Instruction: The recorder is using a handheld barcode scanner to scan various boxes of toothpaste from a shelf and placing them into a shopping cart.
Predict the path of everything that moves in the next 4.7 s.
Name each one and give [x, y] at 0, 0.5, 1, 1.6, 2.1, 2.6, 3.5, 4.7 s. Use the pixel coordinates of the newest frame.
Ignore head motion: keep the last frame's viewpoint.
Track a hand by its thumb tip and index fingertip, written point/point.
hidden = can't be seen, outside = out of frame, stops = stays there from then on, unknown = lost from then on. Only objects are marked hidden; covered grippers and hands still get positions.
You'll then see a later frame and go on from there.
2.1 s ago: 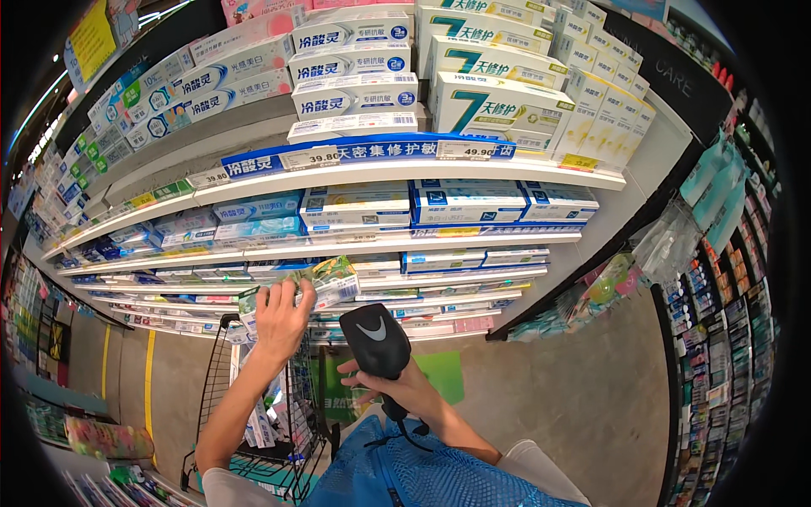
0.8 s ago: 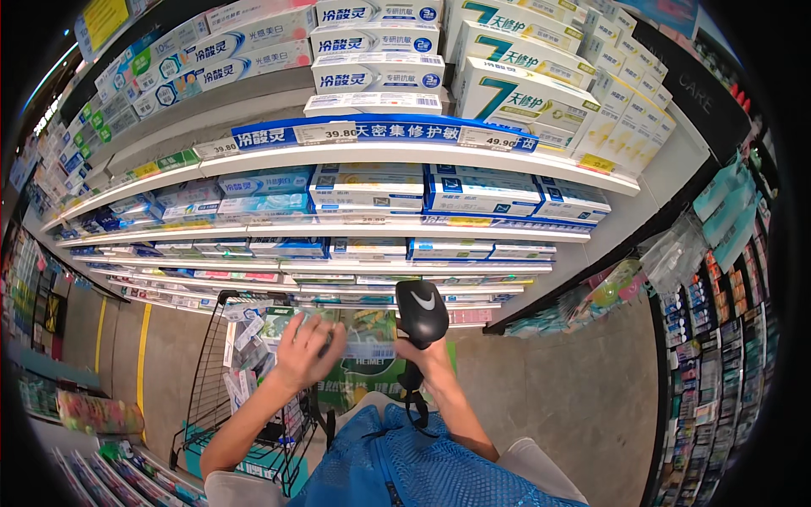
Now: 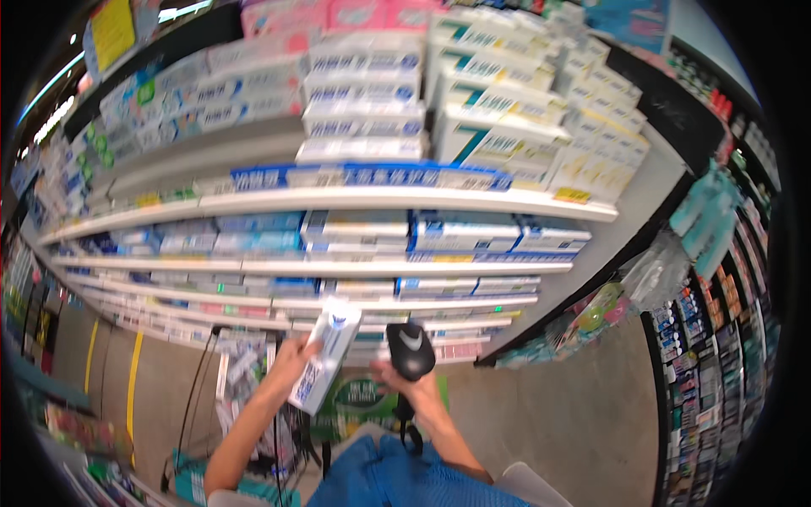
black handheld barcode scanner: [411, 350] [419, 351] [454, 355] [436, 351] [438, 350] [439, 348] [440, 348] [420, 355]
white and blue toothpaste box with green back: [324, 356] [329, 153] [351, 128] [353, 130] [353, 130] [357, 97] [357, 93] [350, 95]
left hand: [318, 344]/[323, 345] [313, 180]/[305, 133] [355, 139]/[356, 104] [344, 151]/[342, 107] [343, 151]/[343, 106] [335, 119]/[333, 77] [344, 117]/[349, 73] [306, 394]/[287, 378]
right hand: [382, 374]/[382, 356] [393, 372]/[392, 360] [427, 372]/[427, 359] [414, 370]/[412, 357] [415, 369]/[415, 355] [416, 367]/[417, 353] [418, 368]/[418, 353] [401, 375]/[397, 368]

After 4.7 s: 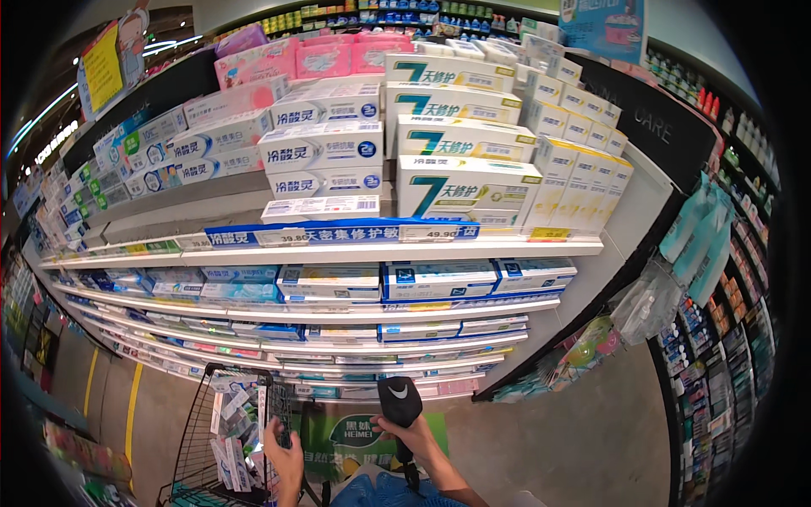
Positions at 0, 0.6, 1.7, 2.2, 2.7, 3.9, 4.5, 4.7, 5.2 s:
black handheld barcode scanner: [399, 401] [372, 403] [408, 399] [418, 397] [409, 403] [311, 429] [294, 436] stops
white and blue toothpaste box with green back: [322, 148] [322, 148] [325, 175] [322, 182] [320, 187] [304, 196] stops
left hand: [291, 434]/[273, 418] [264, 353]/[256, 340] [312, 197]/[303, 163] [316, 204]/[309, 162] [318, 217]/[307, 163] [251, 486]/[237, 483] [253, 482]/[249, 485] [251, 484]/[249, 487] [258, 486]/[252, 488]
right hand: [380, 420]/[377, 412] [361, 425]/[357, 414] [389, 422]/[387, 413] [398, 417]/[397, 409] [393, 424]/[391, 415] [304, 451]/[309, 438] [288, 457]/[293, 447] stops

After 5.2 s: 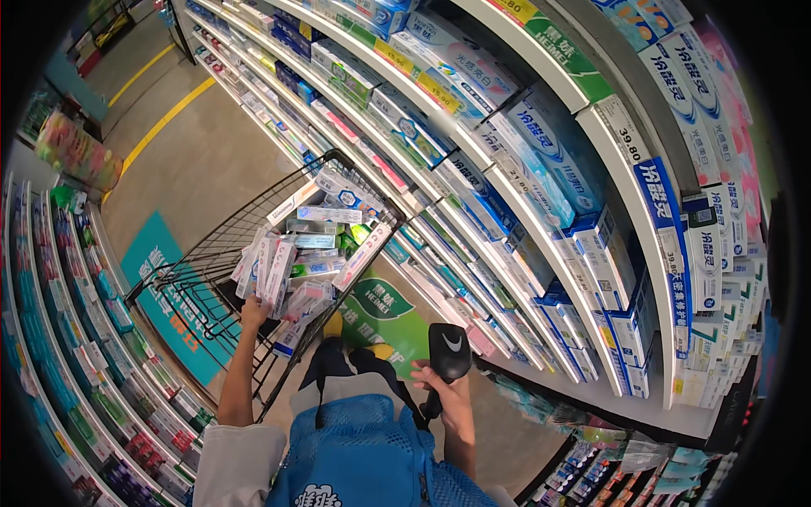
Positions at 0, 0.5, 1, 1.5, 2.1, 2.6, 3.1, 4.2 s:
black handheld barcode scanner: [449, 352] [448, 355] [461, 372] [453, 357] [451, 350] [446, 356] [447, 364] [412, 337]
black wire shopping cart: [272, 273] [272, 273] [272, 273] [272, 273] [272, 273] [272, 273] [272, 273] [299, 233]
pale blue toothpaste box with hexagon logo: [329, 215] [329, 215] [328, 215] [307, 205] [295, 245] [327, 219] [325, 228] [265, 191]
white toothpaste box with blue logo and pink end: [265, 266] [274, 237] stops
left hand: [270, 305]/[259, 300] [324, 243]/[316, 224] [334, 225]/[337, 213] [311, 227]/[305, 219] [285, 237]/[284, 235] [324, 235]/[320, 215] [335, 240]/[342, 226] [317, 322]/[307, 319]
right hand: [425, 368]/[425, 356] [425, 371]/[428, 358] [439, 381]/[439, 374] [431, 370]/[430, 362] [427, 366]/[429, 353] [424, 371]/[427, 358] [424, 377]/[425, 367] [389, 357]/[387, 347]

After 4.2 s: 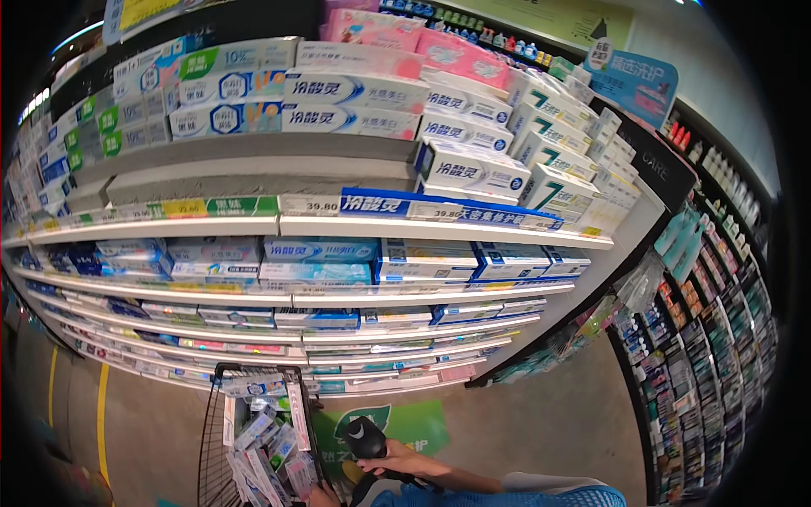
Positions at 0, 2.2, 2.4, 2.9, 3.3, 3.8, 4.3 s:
black handheld barcode scanner: [365, 439] [403, 405] [384, 404] [302, 425] [291, 422] [297, 413] [284, 413]
black wire shopping cart: [257, 437] [228, 467] [218, 466] [199, 464] stops
pink and white toothpaste box: hidden [254, 477] [254, 477] [254, 477] [251, 475] [221, 468] [230, 443]
left hand: [324, 481]/[318, 486] [274, 498]/outside [267, 497]/outside [257, 497]/outside [237, 477]/[223, 463] [191, 465]/[184, 463] [179, 454]/[184, 450]
right hand: [362, 463]/[361, 457] [399, 427]/[393, 421] [380, 426]/[374, 421] [298, 448]/[297, 440] [287, 446]/[288, 439] [291, 437]/[290, 429] [277, 436]/[278, 429]

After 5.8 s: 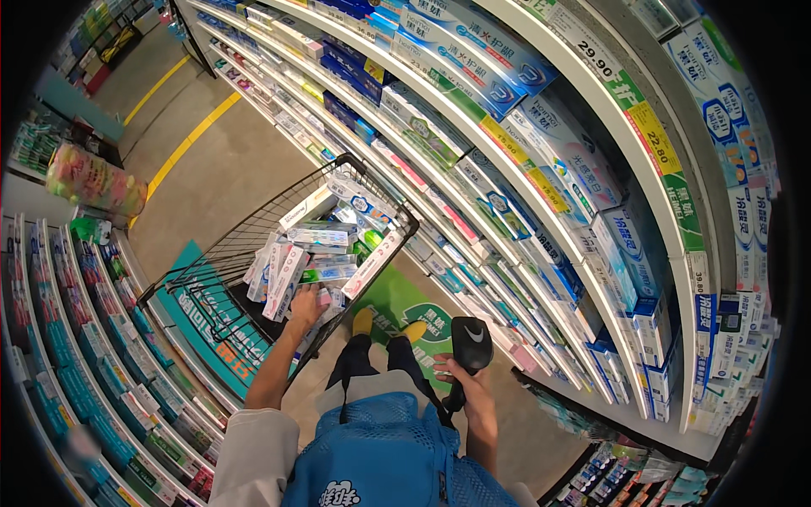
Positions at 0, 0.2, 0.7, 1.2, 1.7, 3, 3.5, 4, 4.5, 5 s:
black handheld barcode scanner: [471, 345] [473, 345] [463, 343] [460, 339] [499, 338] [521, 408] [549, 401] stops
white toothpaste box with blue logo and pink end: [286, 281] [288, 277] [288, 279] [311, 274] [386, 319] [454, 333] [726, 295] [720, 242] [717, 246] [718, 251]
left hand: [325, 306]/[318, 287] [307, 297]/[291, 280] [281, 291]/[270, 287] [292, 283]/[294, 284] [366, 330]/[375, 320] [504, 341]/[480, 340] [723, 308]/[740, 279] [716, 257]/[731, 243] [708, 234]/[724, 222] [709, 237]/[725, 224]
right hand: [449, 360]/[448, 349] [450, 360]/[449, 349] [439, 362]/[438, 351] [439, 357]/[437, 344] [472, 349]/[480, 327] [500, 430]/[508, 416] [530, 409]/[533, 395] stops

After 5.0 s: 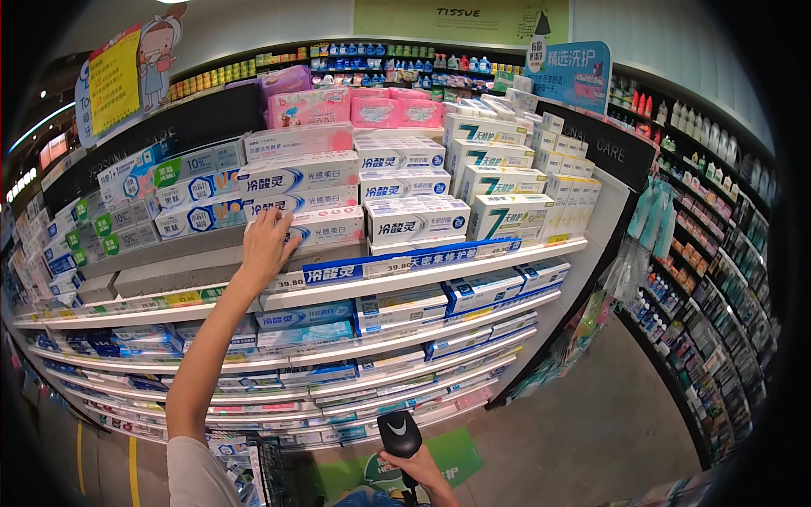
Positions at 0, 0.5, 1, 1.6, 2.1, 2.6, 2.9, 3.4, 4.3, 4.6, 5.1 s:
black handheld barcode scanner: [399, 433] [380, 439] [387, 439] [368, 441] [313, 460] [319, 465] [315, 469] [318, 464] [330, 472] [353, 452] [364, 439]
white toothpaste box with blue logo and pink end: outside outside outside outside outside outside outside [208, 506] [277, 465] [276, 450] [300, 249]
left hand: [296, 239]/[290, 217] [295, 241]/[284, 214] [264, 240]/[249, 232] [309, 446]/[308, 458] outside outside outside outside [258, 458]/[268, 465] [262, 449]/[264, 447] [273, 273]/[270, 238]
right hand: [383, 454]/[384, 444] [368, 461]/[369, 455] [373, 461]/[374, 455] [360, 464]/[361, 452] [315, 481]/[314, 473] [318, 486]/[320, 479] [316, 490]/[318, 485] [317, 487]/[316, 477] [332, 500]/[330, 482] [346, 482]/[344, 467] [355, 464]/[355, 455]

